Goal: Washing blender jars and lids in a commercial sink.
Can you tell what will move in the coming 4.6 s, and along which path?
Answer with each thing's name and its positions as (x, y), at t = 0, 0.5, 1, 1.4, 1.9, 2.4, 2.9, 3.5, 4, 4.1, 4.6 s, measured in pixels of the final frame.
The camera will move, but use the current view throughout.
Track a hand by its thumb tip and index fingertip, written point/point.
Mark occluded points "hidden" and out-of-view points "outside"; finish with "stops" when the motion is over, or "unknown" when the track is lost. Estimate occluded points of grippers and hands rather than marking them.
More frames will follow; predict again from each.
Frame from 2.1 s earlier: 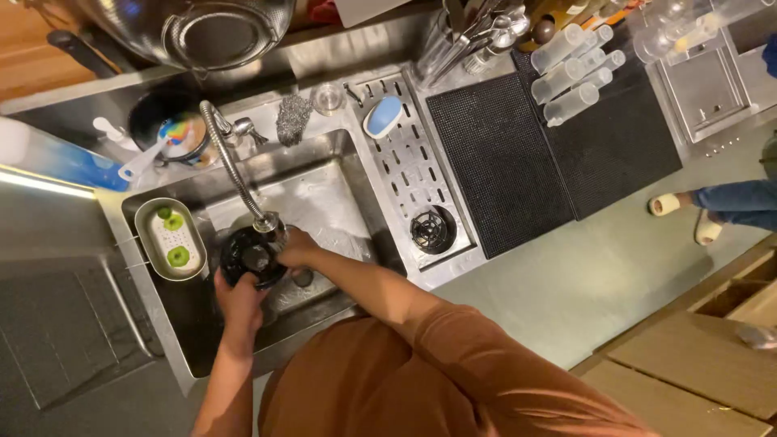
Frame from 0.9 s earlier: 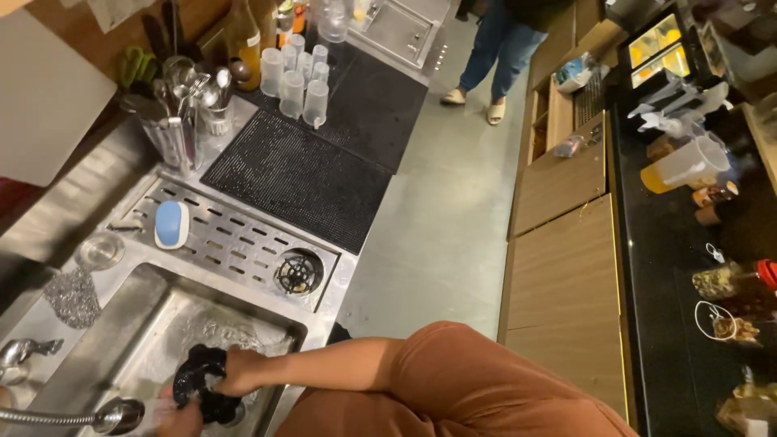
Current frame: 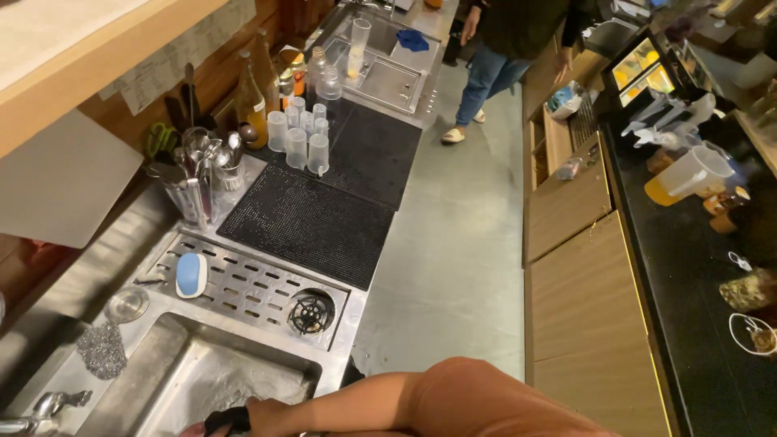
black blender lid: (226, 421) outside outside outside (286, 276) (301, 269) stops
small clear lid cap: hidden hidden hidden hidden outside outside outside outside outside outside (244, 271)
right hand: outside/(249, 418) (211, 432)/(211, 428) outside/(174, 433) outside/(203, 431) (310, 304)/(302, 281) (223, 418)/(213, 406) (222, 413)/(223, 412) (215, 435)/(204, 425) (226, 375)/(232, 396) (238, 359)/(247, 381) (285, 239)/(279, 222)

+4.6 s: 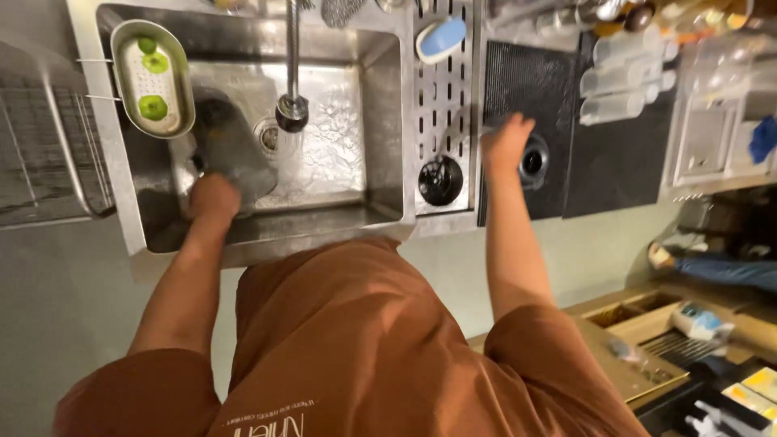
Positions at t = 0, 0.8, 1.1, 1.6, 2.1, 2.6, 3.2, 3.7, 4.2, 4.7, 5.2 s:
small clear lid cap: (500, 124) (505, 105) (511, 111) (486, 105) stops
clear blender jar with black handle: (231, 152) (294, 143) (303, 141) (292, 132) (217, 157) (230, 131) (233, 118) (269, 158) (283, 151) (287, 152) (269, 160)
flexible chrome faucet sprayer: (291, 113) (291, 113) (291, 113) (291, 113) (291, 113) (329, 115) (337, 119) (334, 117) (296, 105) stops
left hand: (229, 186)/(220, 186) (275, 153)/(266, 161) (290, 146)/(263, 145) (306, 158)/(315, 170) (193, 150)/(222, 183) (154, 119)/(181, 151) (149, 129)/(175, 161) (284, 202)/(272, 215) (301, 203)/(303, 199) (311, 205)/(301, 211) (306, 195)/(295, 204)
right hand: (490, 133)/(506, 118) (500, 120)/(506, 115) (500, 129)/(512, 122) (403, 187)/(409, 178) (324, 140)/(335, 106) (334, 110)/(341, 91) (351, 119)/(358, 96) (352, 119)/(356, 98) (296, 158)/(296, 147) (300, 182)/(303, 169) (244, 134)/(244, 105)

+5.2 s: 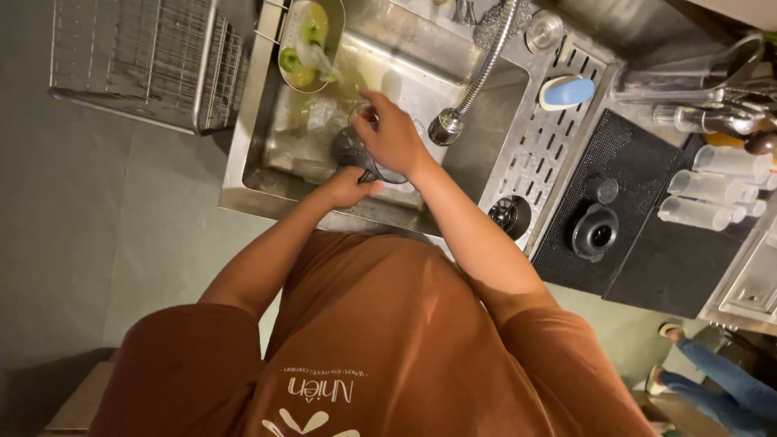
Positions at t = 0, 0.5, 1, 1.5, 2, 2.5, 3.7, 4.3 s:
clear blender jar with black handle: (370, 148) (394, 139) (399, 128) (390, 141) (324, 131) (367, 129) (388, 128) (382, 133)
white-handled rainbow sponge brush: hidden hidden hidden hidden hidden (415, 163) (393, 137) (417, 134)
left hand: (381, 186)/(367, 192) (389, 178)/(385, 178) (392, 172)/(386, 177) (399, 172)/(387, 180) (399, 145)/(376, 144) (359, 169)/(351, 151) (374, 172)/(372, 172) (367, 175)/(369, 167)
right hand: (356, 119)/(362, 91) (424, 141)/(418, 133) (423, 141)/(426, 135) (390, 50)/(415, 2) unknown

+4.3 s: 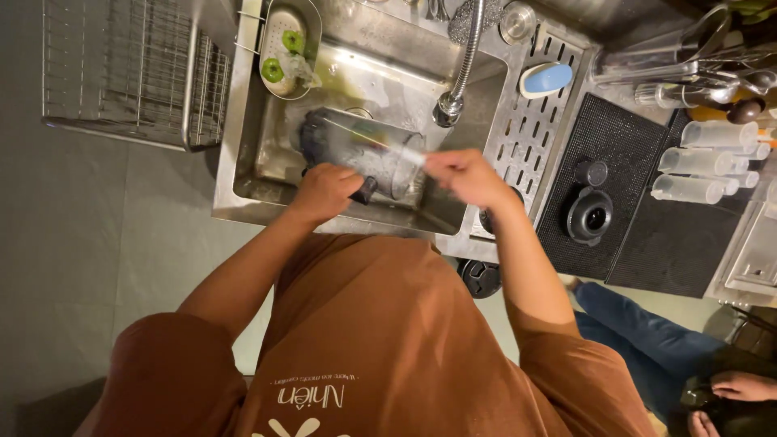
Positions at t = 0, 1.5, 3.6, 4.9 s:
clear blender jar with black handle: (362, 152) (339, 160) hidden (318, 224)
white-handled rainbow sponge brush: (398, 148) (418, 44) hidden hidden
flexible chrome faucet sprayer: (448, 109) (448, 109) hidden (346, 173)
left hand: (351, 195)/(351, 187) (357, 185)/(338, 176) unknown
right hand: (426, 170)/(421, 164) (443, 53)/(422, 51) (401, 395)/(397, 401) (315, 179)/(308, 175)

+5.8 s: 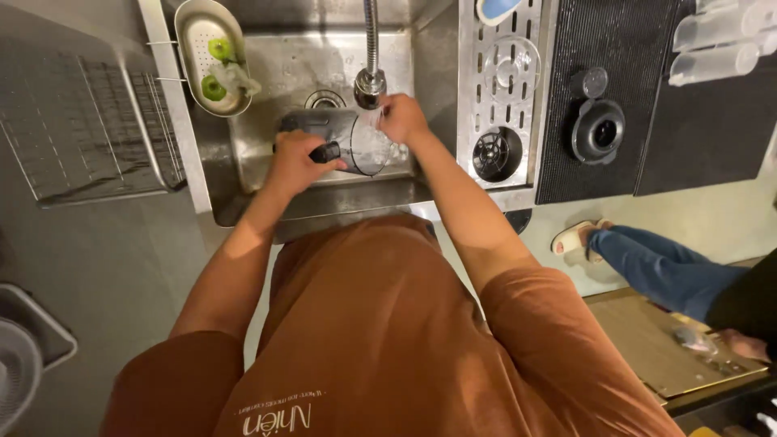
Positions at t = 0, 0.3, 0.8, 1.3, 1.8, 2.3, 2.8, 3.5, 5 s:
clear blender jar with black handle: (340, 141) (325, 117) (375, 117) (372, 125) (338, 100) (357, 107) (331, 127) (312, 136) (333, 137)
left hand: (345, 164)/(323, 151) (348, 146)/(328, 144) (355, 104)/(352, 99) (368, 88)/(367, 88) (301, 81)/(320, 78) (313, 153)/(311, 149) (360, 133)/(352, 115) (336, 115)/(316, 111) (251, 179)/(228, 169)
right hand: (379, 123)/(381, 111) (365, 111)/(364, 102) (354, 139)/(360, 143) (352, 164)/(372, 162) (337, 137)/(353, 135) (342, 138)/(359, 139) (354, 93)/(352, 99) (374, 91)/(357, 110) (342, 136)/(343, 137)

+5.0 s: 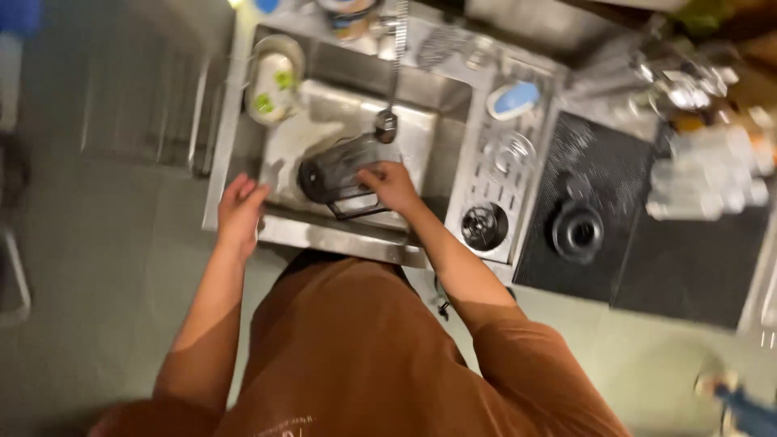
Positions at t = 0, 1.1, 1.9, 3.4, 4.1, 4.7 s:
black blender lid: (577, 231) (577, 231) (577, 231) (343, 237) (212, 205) (241, 133)
small clear lid cap: (575, 188) (575, 188) (575, 188) hidden (479, 231) (386, 262)
clear blender jar with black handle: (350, 172) (111, 199) (108, 149) hidden hidden (207, 50)
left hand: (265, 188)/(246, 175) (132, 205)/(56, 189) (172, 160)/(122, 149) (328, 222)/(349, 228) (227, 238)/(200, 199) (261, 145)/(233, 132)
right hand: (358, 174)/(358, 176) (379, 253)/(378, 248) (442, 348)/(443, 349) (362, 278)/(361, 260) (465, 230)/(485, 214) (384, 270)/(401, 255)

